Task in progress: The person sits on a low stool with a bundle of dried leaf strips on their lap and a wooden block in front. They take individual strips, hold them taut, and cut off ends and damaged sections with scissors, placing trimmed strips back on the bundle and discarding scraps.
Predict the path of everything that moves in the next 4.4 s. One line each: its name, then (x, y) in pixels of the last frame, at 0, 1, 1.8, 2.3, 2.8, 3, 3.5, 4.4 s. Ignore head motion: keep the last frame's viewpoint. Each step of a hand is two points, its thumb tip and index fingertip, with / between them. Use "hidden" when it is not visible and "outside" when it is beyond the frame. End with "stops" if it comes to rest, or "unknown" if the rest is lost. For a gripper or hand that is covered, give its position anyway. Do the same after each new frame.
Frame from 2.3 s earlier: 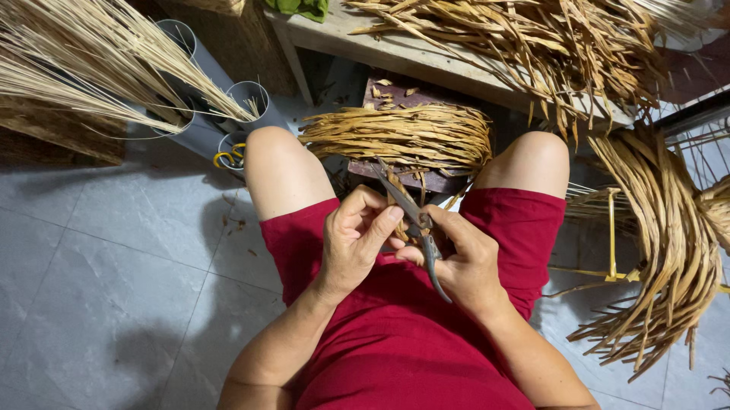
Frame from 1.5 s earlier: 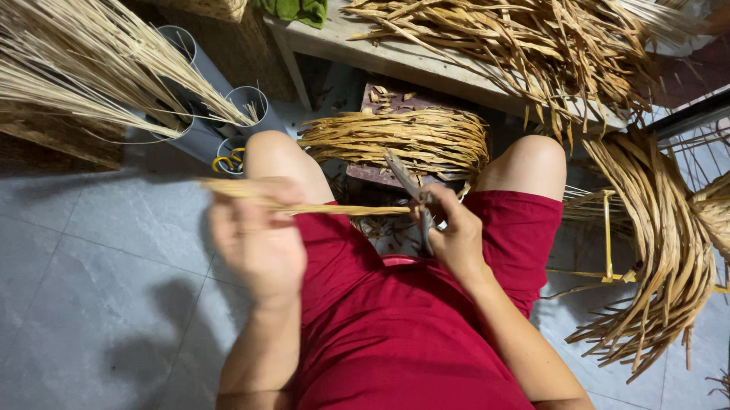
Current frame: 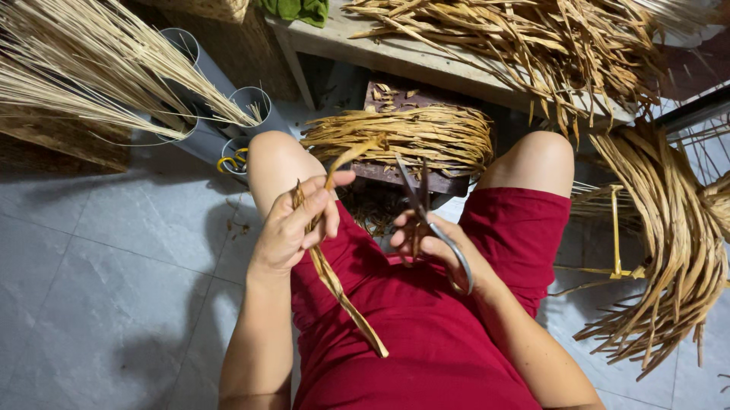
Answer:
large metal scissors: (422, 215) (442, 190) (653, 119) (477, 85) (405, 71) (387, 115) (388, 120) (388, 127)
dried leaf strip: (328, 273) (362, 297) hidden hidden hidden hidden hidden hidden
left hand: (322, 191)/(349, 178) (343, 183)/(338, 161) (361, 142)/(356, 119) (333, 109)/(335, 99) (326, 101)/(327, 93) (319, 102)/(321, 93) (330, 105)/(331, 97) (357, 105)/(359, 96)
right hand: (423, 240)/(401, 219) (420, 215)/(424, 190) (638, 59)/(671, 33) unknown

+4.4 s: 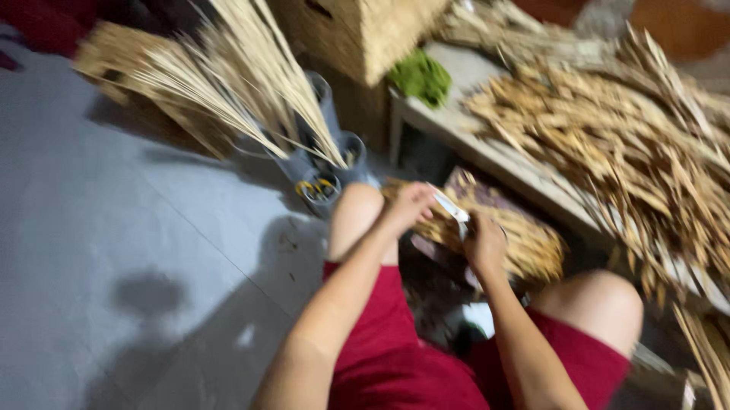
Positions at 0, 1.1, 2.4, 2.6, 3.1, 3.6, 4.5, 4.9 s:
large metal scissors: (462, 218) (484, 236) (496, 275) (491, 284) (488, 286) (482, 295) (496, 299) (409, 336)
dried leaf strip: hidden (426, 179) (467, 254) (461, 250) (465, 278) (460, 280) (401, 335) (416, 404)
left hand: (442, 189)/(446, 182) (433, 172)/(439, 167) (466, 268)/(465, 249) (458, 261)/(463, 259) (458, 278)/(468, 298) (453, 279)/(463, 296) (354, 215)/(362, 214) (446, 255)/(470, 261)
right hand: (470, 222)/(468, 207) (482, 255)/(492, 231) (466, 306)/(501, 265) (462, 316)/(495, 271) (457, 323)/(494, 274) (456, 323)/(485, 285) (490, 302)/(509, 284) (411, 342)/(418, 314)

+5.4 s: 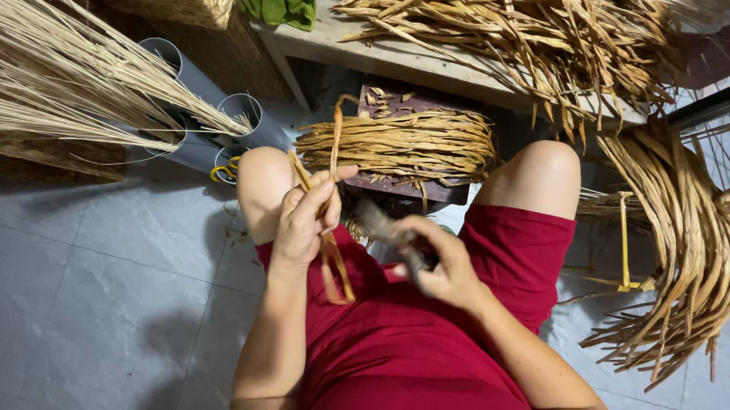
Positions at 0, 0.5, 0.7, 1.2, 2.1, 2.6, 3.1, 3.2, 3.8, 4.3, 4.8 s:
large metal scissors: (404, 243) (417, 212) (424, 212) (419, 200) (430, 186) (413, 131) (400, 91) (385, 114) (396, 113) (385, 185) (395, 215)
dried leaf strip: (339, 276) (332, 290) (332, 290) (374, 274) (411, 185) hidden hidden hidden hidden hidden hidden
dried leaf strip: hidden hidden hidden hidden hidden hidden hidden hidden hidden (352, 143) (349, 176)
left hand: (325, 184)/(349, 173) (345, 228)/(372, 231) (350, 222)/(371, 222) (364, 188)/(373, 161) (352, 163)/(365, 140) (306, 140)/(316, 130) (291, 131)/(302, 122) (290, 133)/(301, 123) (342, 143)/(352, 140) (342, 133)/(353, 131) (321, 133)/(327, 120)
right hand: (397, 267)/(399, 228) (414, 243)/(402, 211) (413, 238)/(409, 215) (399, 232)/(409, 193) (417, 186)/(426, 160) unknown

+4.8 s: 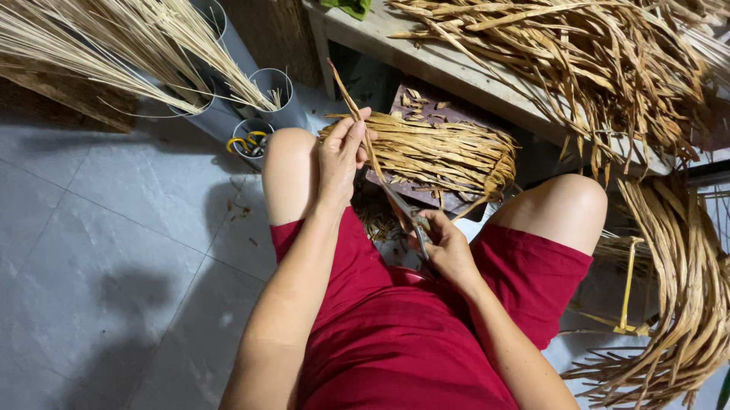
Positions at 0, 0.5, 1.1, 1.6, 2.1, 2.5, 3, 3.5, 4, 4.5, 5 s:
large metal scissors: (414, 220) (445, 185) (462, 181) (422, 188) (410, 221) (392, 229) (437, 203) (457, 191) (444, 192) (489, 126) (535, 55)
dried leaf strip: (379, 173) (380, 197) (384, 205) (373, 176) (384, 269) (374, 268) (373, 248) (367, 253) (422, 190) hidden hidden
left hand: (361, 124)/(368, 113) (388, 156)/(388, 147) (391, 157)/(394, 149) (330, 135)/(342, 132) (402, 170)/(416, 177) (393, 161)/(405, 160) (386, 163)/(398, 160) (394, 171)/(393, 168) (431, 194)/(431, 163) (319, 369)/(431, 326) (303, 370)/(385, 317)
right hand: (411, 237)/(416, 217) (430, 211)/(447, 177) (440, 195)/(451, 175) (420, 204)/(429, 186) (407, 227)/(412, 203) (396, 240)/(397, 214) (422, 220)/(429, 201) (437, 204)/(445, 194) (420, 207)/(431, 188) unknown

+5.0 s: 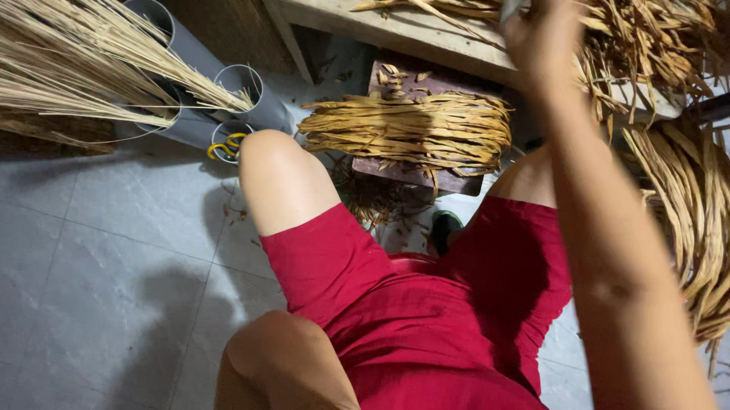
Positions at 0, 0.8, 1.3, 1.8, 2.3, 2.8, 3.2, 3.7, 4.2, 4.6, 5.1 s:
large metal scissors: (513, 9) (417, 116) (411, 121) (409, 123) (433, 100) (457, 184) (480, 177) (451, 190) (463, 170) (438, 163) (433, 159)
dried leaf strip: hidden hidden hidden hidden hidden (393, 124) (421, 144) (377, 160) (392, 179) (411, 186) (412, 195)
left hand: outside outside outside/(307, 388) (279, 366)/(314, 344) (416, 150)/(423, 145) (384, 101)/(394, 92) (403, 124)/(422, 142) (370, 116)/(389, 112) (396, 144)/(406, 144) (410, 147)/(413, 147) (407, 147)/(410, 144)
right hand: outside (433, 126)/(431, 110) (432, 129)/(425, 114) (426, 130)/(421, 114) (448, 121)/(449, 92) (461, 198)/(464, 173) (465, 192)/(477, 170) (436, 215)/(450, 183) (444, 201)/(460, 160) (421, 193)/(446, 155) (412, 193)/(438, 150)

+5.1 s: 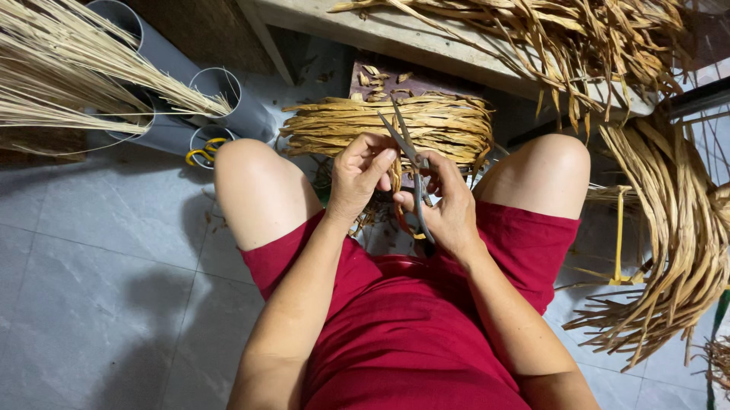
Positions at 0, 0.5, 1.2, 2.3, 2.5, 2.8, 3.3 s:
large metal scissors: (416, 163) (415, 167) (392, 183) (405, 216) (448, 176) (444, 183) (442, 188)
dried leaf strip: (397, 199) (399, 194) (369, 179) (349, 212) (341, 214) (337, 225) (335, 231)
left hand: (390, 152)/(393, 148) (392, 153)/(396, 148) (323, 131)/(330, 124) (360, 144)/(372, 130) (360, 153)/(377, 141) (368, 176)/(387, 171) (362, 185)/(380, 182)
right hand: (397, 198)/(422, 154) (396, 203)/(424, 159) (391, 208)/(399, 178) (412, 231)/(403, 200) (430, 202)/(440, 169) (441, 206)/(431, 185) (443, 214)/(428, 192)

